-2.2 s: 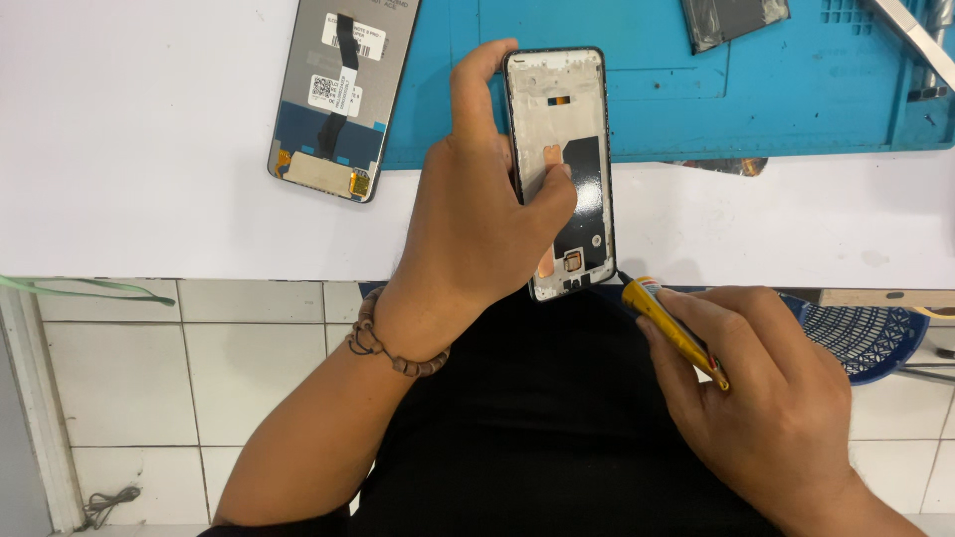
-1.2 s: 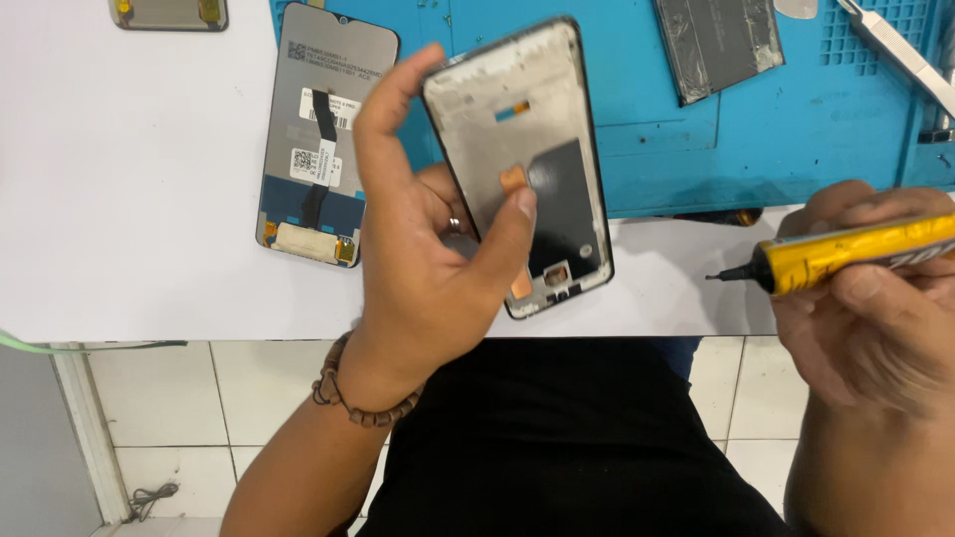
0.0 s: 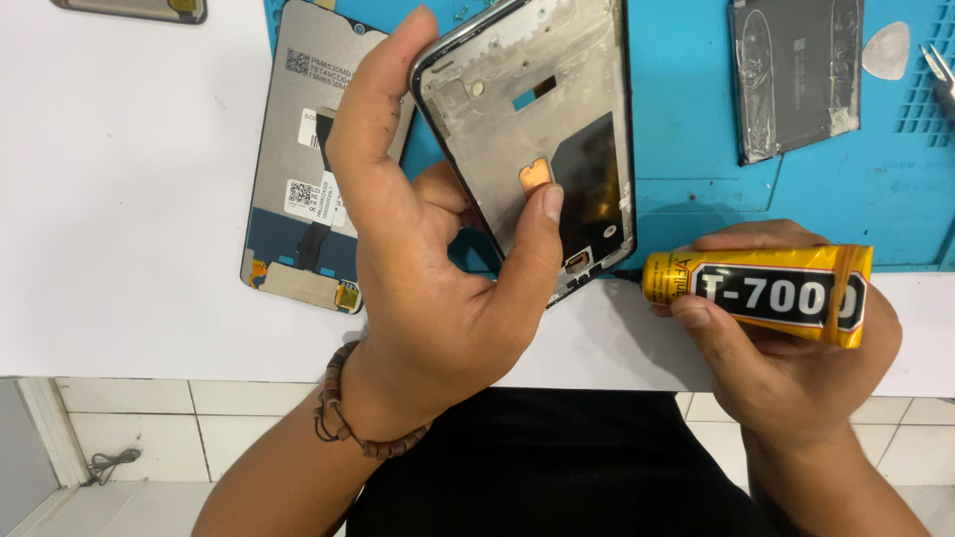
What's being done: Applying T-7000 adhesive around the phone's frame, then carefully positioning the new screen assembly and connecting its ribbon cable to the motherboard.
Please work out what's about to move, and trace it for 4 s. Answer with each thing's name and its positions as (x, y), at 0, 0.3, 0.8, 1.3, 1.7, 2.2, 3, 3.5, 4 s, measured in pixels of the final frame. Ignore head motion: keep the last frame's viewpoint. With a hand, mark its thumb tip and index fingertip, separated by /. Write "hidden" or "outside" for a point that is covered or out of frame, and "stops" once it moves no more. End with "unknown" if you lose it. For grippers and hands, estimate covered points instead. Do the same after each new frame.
phone frame chassis: (537, 137) (533, 142) (533, 146) (534, 144) (536, 146) (528, 155) (609, 184) (848, 264) (694, 231)
yellow T-7000 glue tube: (758, 291) (759, 288) (764, 284) (775, 281) (781, 281) (788, 281) outside outside outside
left hand: (546, 191)/(417, 47) (544, 195)/(419, 48) (543, 195)/(418, 49) (546, 196)/(416, 49) (544, 195)/(418, 48) (540, 191)/(413, 43) (549, 202)/(421, 6) (627, 205)/(786, 29) (637, 156)/(662, 61)
right hand: (680, 293)/(710, 309) (681, 287)/(711, 304) (694, 273)/(721, 284) (696, 267)/(716, 302) (697, 263)/(729, 259) (703, 260)/(724, 271) outside/(916, 280) outside outside

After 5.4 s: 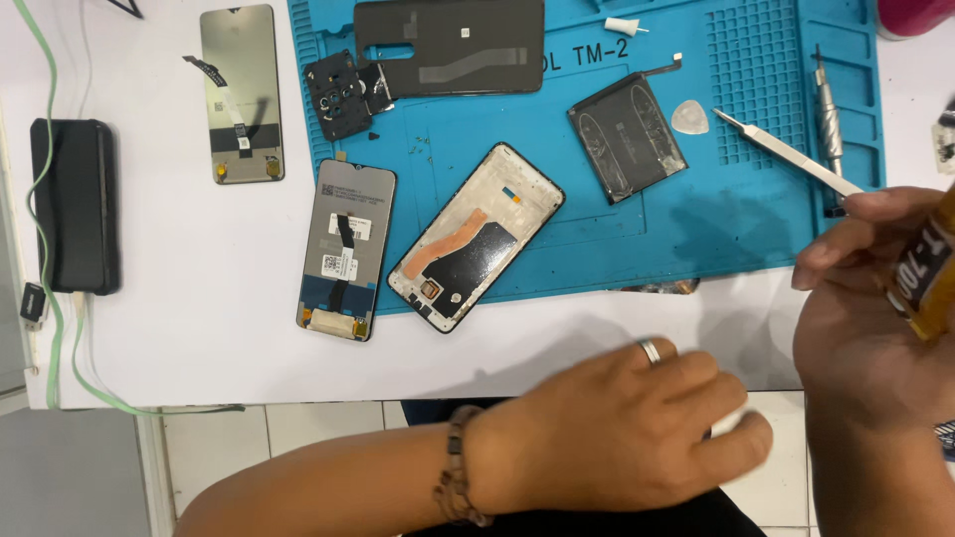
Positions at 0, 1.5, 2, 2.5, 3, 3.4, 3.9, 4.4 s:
yellow T-7000 glue tube: (928, 268) (666, 324) (662, 327) (643, 338) (635, 354) (616, 360) outside outside
white glue tube cap: (622, 25) (568, 307) (569, 312) (587, 332) (574, 349) (549, 356) outside outside
phone screen assembly with blue band and labels: (346, 249) (346, 249) (346, 249) (346, 249) (346, 249) (346, 249) (346, 249) (272, 287)
left hand: (725, 411)/(740, 421) (569, 308)/(576, 304) (571, 316)/(574, 312) (576, 331)/(562, 328) (583, 353)/(562, 354) (556, 375)/(532, 360) (419, 360)/(313, 292) (366, 319)/(270, 264)
right hand: (953, 292)/(932, 189) (626, 348)/(631, 281) (620, 353)/(628, 283) (608, 361)/(614, 294) (604, 378)/(599, 304) (601, 391)/(570, 326) (715, 8)/outside (735, 21)/outside

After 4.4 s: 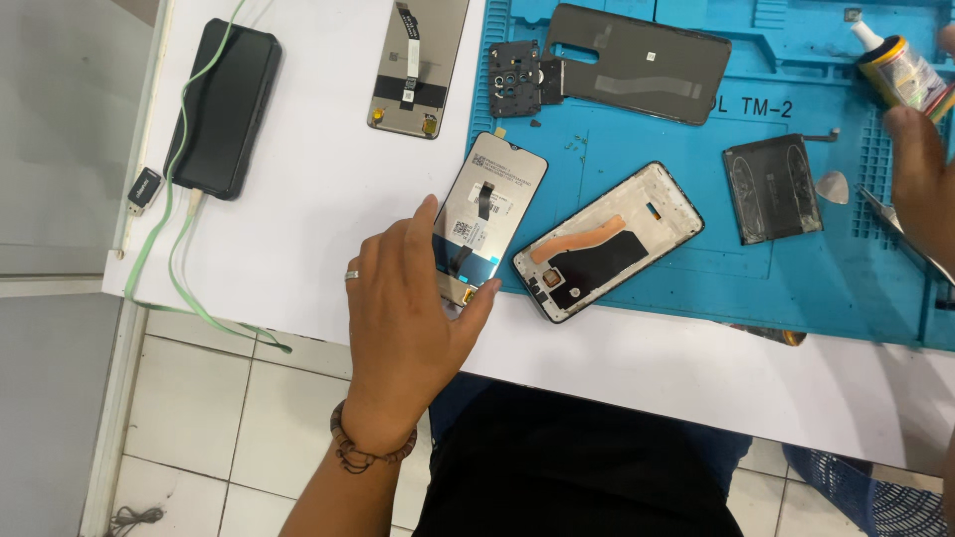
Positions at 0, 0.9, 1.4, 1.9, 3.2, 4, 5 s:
phone frame chassis: (607, 242) (607, 242) (607, 242) (607, 242) (718, 95) (748, 134) (754, 142)
phone screen assembly with blue band and labels: (483, 218) (475, 189) (669, 205) (890, 116) outside outside outside
left hand: (493, 282)/(428, 203) (479, 277)/(397, 176) (676, 342)/(559, 175) (588, 343)/(522, 220) (763, 112)/outside (776, 184)/(737, 143) (701, 143)/(726, 162)
right hand: (884, 110)/(921, 54) (905, 204)/(929, 141) (679, 377)/(661, 193) (794, 294)/(797, 131) (910, 108)/(943, 48) outside (919, 295)/outside

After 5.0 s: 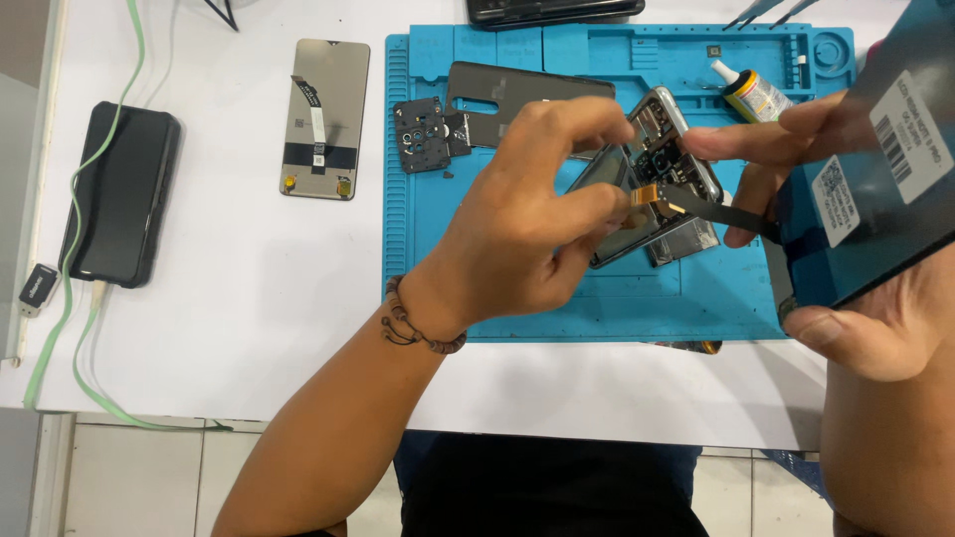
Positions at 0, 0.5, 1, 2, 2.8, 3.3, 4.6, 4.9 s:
phone frame chassis: (645, 179) (647, 178) (650, 176) (657, 174) (656, 177) (650, 177) (610, 81) (613, 86)
phone screen assembly with blue band and labels: (880, 172) (877, 175) (872, 179) (870, 191) (865, 185) (866, 189) (821, 139) (800, 139)
left hand: (585, 198)/(611, 213) (575, 217)/(587, 239) (610, 220)/(633, 222) (576, 221)/(590, 230) (596, 253)/(597, 219) (667, 267)/(608, 138) (596, 196)/(582, 42) (588, 207)/(580, 36)
right hand: (789, 317)/(785, 133) (793, 311)/(788, 135) (791, 317)/(789, 139) (808, 302)/(802, 131) (798, 317)/(795, 146) (771, 334)/(771, 147) (748, 279)/(754, 163) (742, 275)/(746, 191)

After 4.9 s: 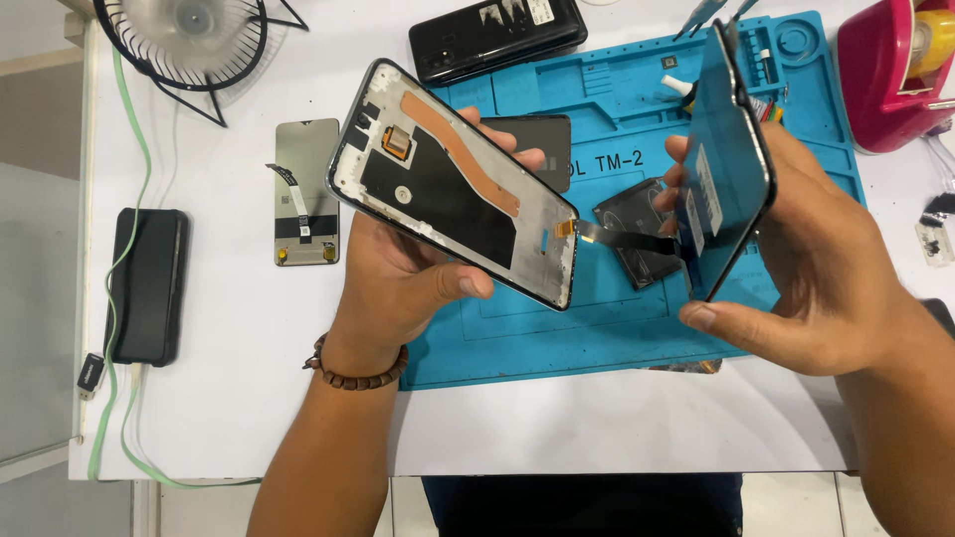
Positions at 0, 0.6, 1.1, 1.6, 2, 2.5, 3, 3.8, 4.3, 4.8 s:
phone frame chassis: (458, 186) (453, 190) (494, 210) (525, 221) (538, 222) (540, 221) (546, 222) (554, 222) (551, 221) (561, 221)
phone screen assembly with blue band and labels: (722, 167) (670, 183) (635, 193) (618, 207) (620, 204) (629, 205) (625, 207) (604, 209) (588, 215) (570, 221)
left hand: (481, 284)/(468, 116) (484, 287)/(458, 117) (528, 307)/(461, 101) (562, 307)/(509, 131) (572, 314)/(523, 141) (574, 313)/(531, 147) (585, 313)/(535, 147) (588, 311)/(548, 157) (583, 312)/(555, 162) (580, 318)/(556, 165)
right hand: (689, 310)/(679, 223) (673, 317)/(671, 170) (656, 316)/(641, 166) (636, 316)/(615, 188) (624, 330)/(607, 207) (626, 336)/(608, 217) (616, 336)/(606, 222) (608, 337)/(596, 207) (600, 343)/(585, 206) (594, 342)/(580, 204)

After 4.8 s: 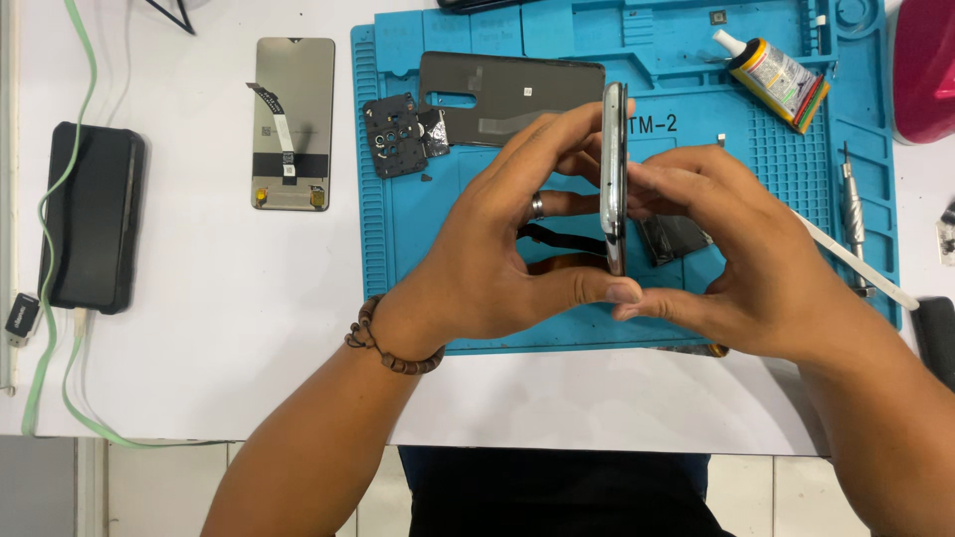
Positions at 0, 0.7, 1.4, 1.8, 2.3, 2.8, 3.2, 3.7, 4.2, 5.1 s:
phone frame chassis: (612, 182) (600, 180) (607, 173) (635, 167) (642, 181) (647, 183) (644, 179) (652, 180) (635, 173) (618, 156)
phone screen assembly with blue band and labels: (622, 182) (610, 183) (611, 174) (636, 170) (640, 188) (646, 188) (643, 185) (652, 183) (634, 176) (618, 158)
left hand: (636, 294)/(622, 112) (618, 269)/(613, 99) (540, 185)/(564, 127) (534, 163)/(553, 104) (526, 168)/(533, 136) (530, 168)/(536, 141) (533, 159)/(534, 137) (543, 164)/(552, 142) (528, 157)/(531, 126) (505, 138)/(510, 108)
right hand: (622, 319)/(627, 165) (610, 276)/(625, 184) (617, 236)/(641, 175) (647, 269)/(807, 82) (753, 181)/(758, 165) (762, 182)/(763, 173) (764, 177)/(755, 167) (772, 163)/(758, 138) (820, 130)/(761, 155) (750, 190)/(739, 135)

